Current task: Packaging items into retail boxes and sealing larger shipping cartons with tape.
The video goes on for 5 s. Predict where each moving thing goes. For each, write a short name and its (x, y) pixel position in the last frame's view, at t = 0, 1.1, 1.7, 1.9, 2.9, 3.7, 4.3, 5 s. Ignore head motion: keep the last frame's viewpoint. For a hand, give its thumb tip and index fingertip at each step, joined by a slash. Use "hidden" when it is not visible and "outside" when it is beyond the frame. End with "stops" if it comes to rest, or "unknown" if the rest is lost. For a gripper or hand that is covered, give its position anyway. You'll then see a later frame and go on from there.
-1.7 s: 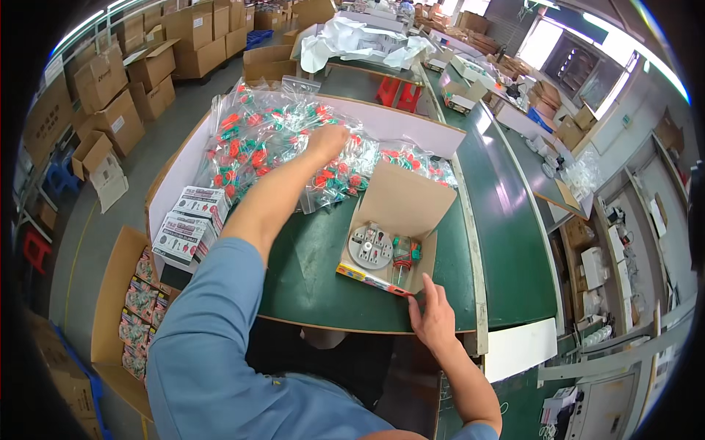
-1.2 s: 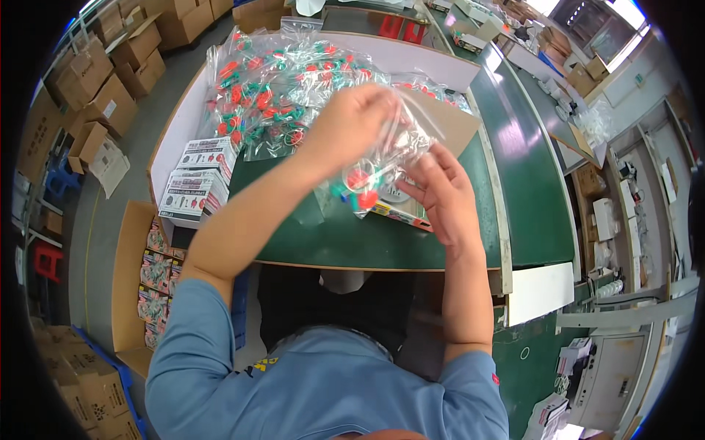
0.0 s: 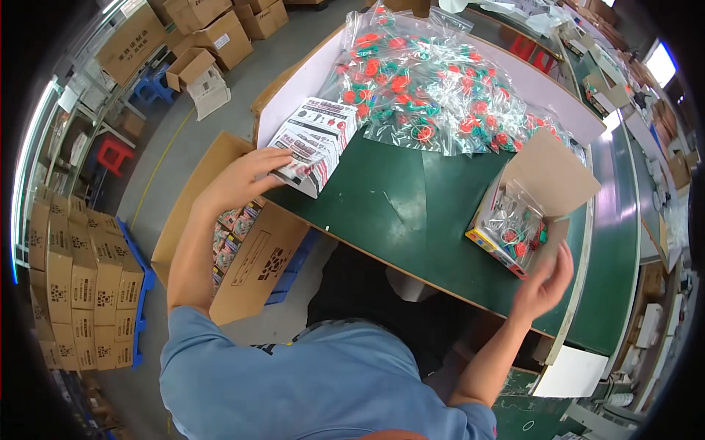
colorful retail box: (521, 220) (520, 221) (510, 237) (513, 240) (497, 250) (509, 243) (507, 248) (491, 244)
printed instruction leaflet: (300, 152) (518, 218) hidden hidden hidden hidden hidden hidden
left hand: (278, 178)/(282, 155) (491, 220)/(502, 205) (480, 214)/(496, 205) (476, 258)/(497, 240) (498, 220)/(504, 209) (468, 267)/(491, 252) (464, 257)/(484, 255) (499, 212)/(495, 197)
right hand: (548, 257)/(562, 244) (524, 236)/(528, 226) (532, 252)/(534, 233) (517, 262)/(522, 239) (522, 219)/(522, 222) (498, 285)/(504, 265) (493, 286)/(499, 264) (527, 224)/(528, 217)

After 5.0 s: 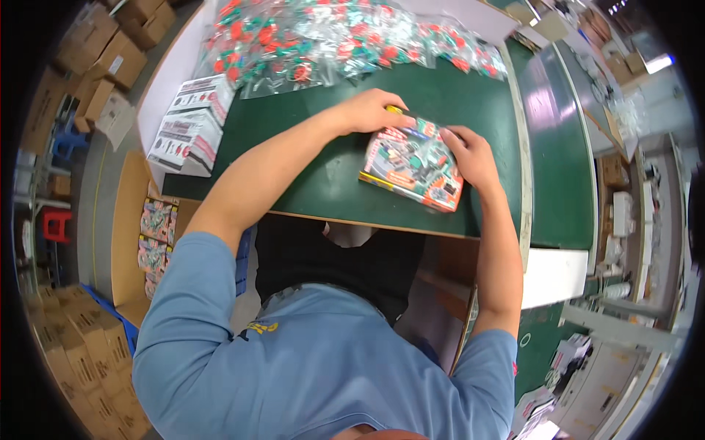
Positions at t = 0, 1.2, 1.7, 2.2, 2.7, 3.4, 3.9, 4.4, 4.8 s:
colorful retail box: (414, 164) (156, 283) (150, 289) (151, 288) (151, 288) hidden hidden hidden hidden
flat cardboard sheet: hidden hidden hidden hidden outside outside outside outside (100, 225)
left hand: (412, 128)/(406, 116) (151, 288)/(150, 291) (169, 307)/(169, 308) (223, 350)/(236, 354) (292, 428)/(303, 420) outside outside outside/(171, 439) (174, 391)/(182, 388)
right hand: (449, 133)/(451, 127) (301, 155)/(302, 150) (304, 199)/(302, 201) (262, 219)/(258, 217) (146, 304)/(151, 301) (202, 366)/(202, 359) (223, 411)/(227, 409) (145, 437)/(146, 431) (87, 136)/(94, 135)

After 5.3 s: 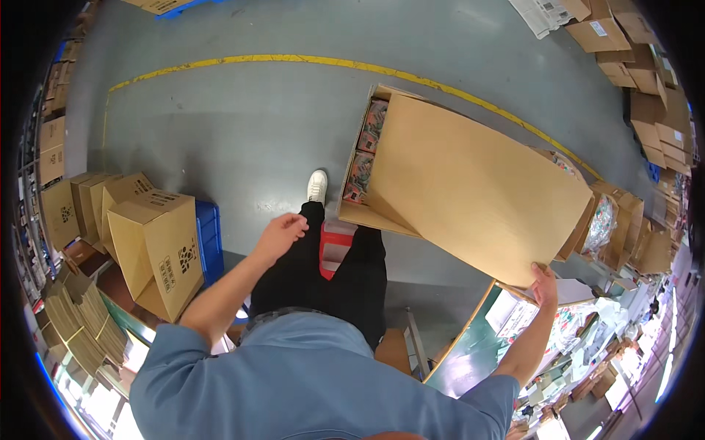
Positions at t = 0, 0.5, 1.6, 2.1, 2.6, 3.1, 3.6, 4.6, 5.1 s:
flat cardboard sheet: (474, 187) (455, 177) (441, 164) (427, 164) (417, 157) (447, 164) (452, 174) (448, 175) (398, 143)
large cardboard shipping carton: (441, 176) (441, 176) (441, 176) (441, 176) (441, 176) (422, 182) (428, 196) (431, 193) (432, 203)
left hand: (304, 221)/(307, 224) (402, 159)/(392, 136) (387, 148)/(386, 124) (389, 152)/(384, 129) (394, 159)/(392, 136) (401, 158)/(402, 136) (411, 170)/(426, 152) (421, 175)/(436, 159) (425, 174)/(439, 159)
right hand: (533, 262)/(533, 261) (498, 225)/(505, 218) (478, 156)/(496, 147) (465, 186)/(486, 183) (415, 173)/(430, 153) (426, 172)/(441, 155) (505, 176)/(522, 173) (484, 176)/(500, 173) (539, 210)/(528, 211)

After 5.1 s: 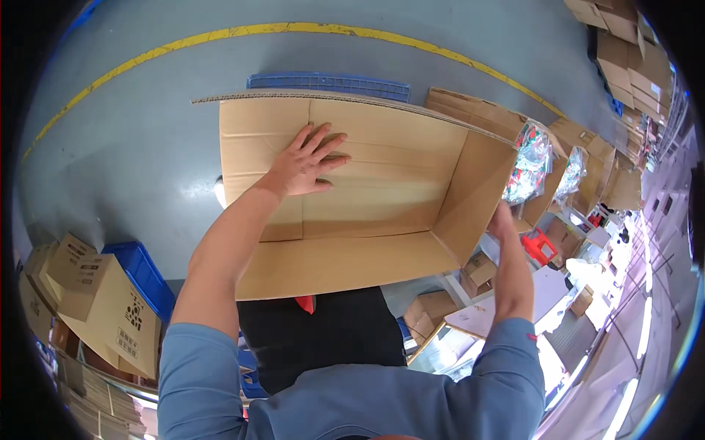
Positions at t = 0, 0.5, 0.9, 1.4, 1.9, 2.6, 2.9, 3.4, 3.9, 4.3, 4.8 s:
large cardboard shipping carton: (358, 189) (328, 195) (327, 197) (280, 184) (283, 170) (290, 166) (298, 160) (284, 151) stops
left hand: (332, 185)/(350, 157) (318, 192)/(334, 163) (328, 189)/(344, 160) (263, 178)/(274, 146) (255, 209)/(248, 170) (260, 306)/(258, 245) (250, 279)/(251, 244) (241, 185)/(229, 162) (288, 162)/(272, 115) (280, 169)/(273, 132) (283, 162)/(279, 131)
right hand: (501, 191)/(486, 190) (413, 164)/(427, 175) (436, 172)/(446, 179) (395, 145)/(410, 160) (345, 136)/(355, 110) unknown

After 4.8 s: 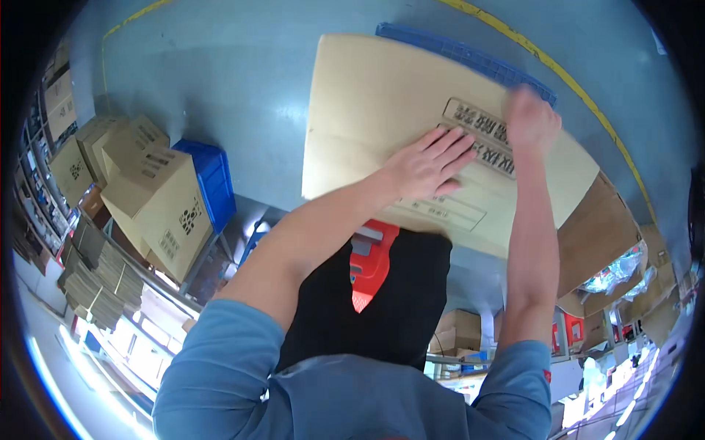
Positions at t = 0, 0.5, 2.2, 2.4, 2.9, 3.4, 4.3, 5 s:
large cardboard shipping carton: (435, 148) (448, 145) (432, 150) (446, 155) (435, 150) (435, 156) (422, 138) (414, 127)
left hand: (459, 180)/(472, 150) (267, 86)/(277, 71) (411, 149)/(420, 115) (414, 151)/(424, 116) (401, 146)/(411, 112) (412, 157)/(424, 123) (386, 122)/(390, 85) (276, 300)/(263, 294)
right hand: (517, 91)/(518, 98) (490, 130)/(518, 109) (546, 185)/(530, 175) (560, 199)/(545, 185) (560, 218)/(550, 203) (584, 153)/(572, 153) (464, 139)/(496, 121) (425, 101)/(452, 85)

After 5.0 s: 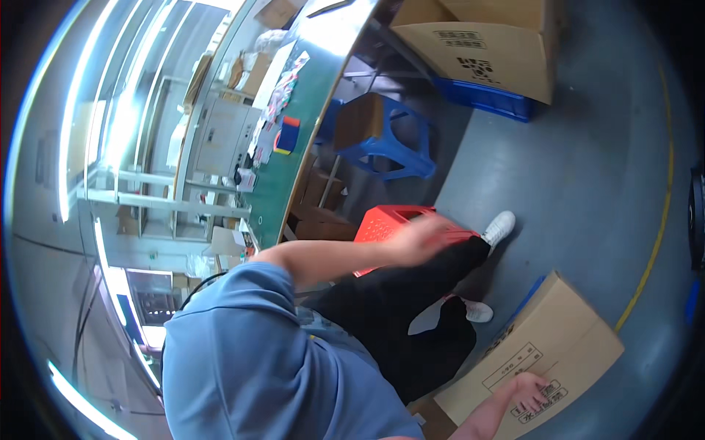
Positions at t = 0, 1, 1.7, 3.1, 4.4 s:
large cardboard shipping carton: (534, 357) (534, 357) (528, 351) (526, 371) (531, 359)
blue and orange tape dispenser: (286, 135) (340, 70) (653, 323) outside (469, 436)
left hand: (445, 247)/(454, 230) (340, 67)/(330, 74) (650, 301)/(652, 285) (488, 415)/(492, 412) (490, 412)/(501, 405)
right hand: (551, 374)/(554, 389) (540, 383)/(538, 403) (550, 370)/(552, 383) (475, 425)/(476, 422) (449, 431)/(452, 425)

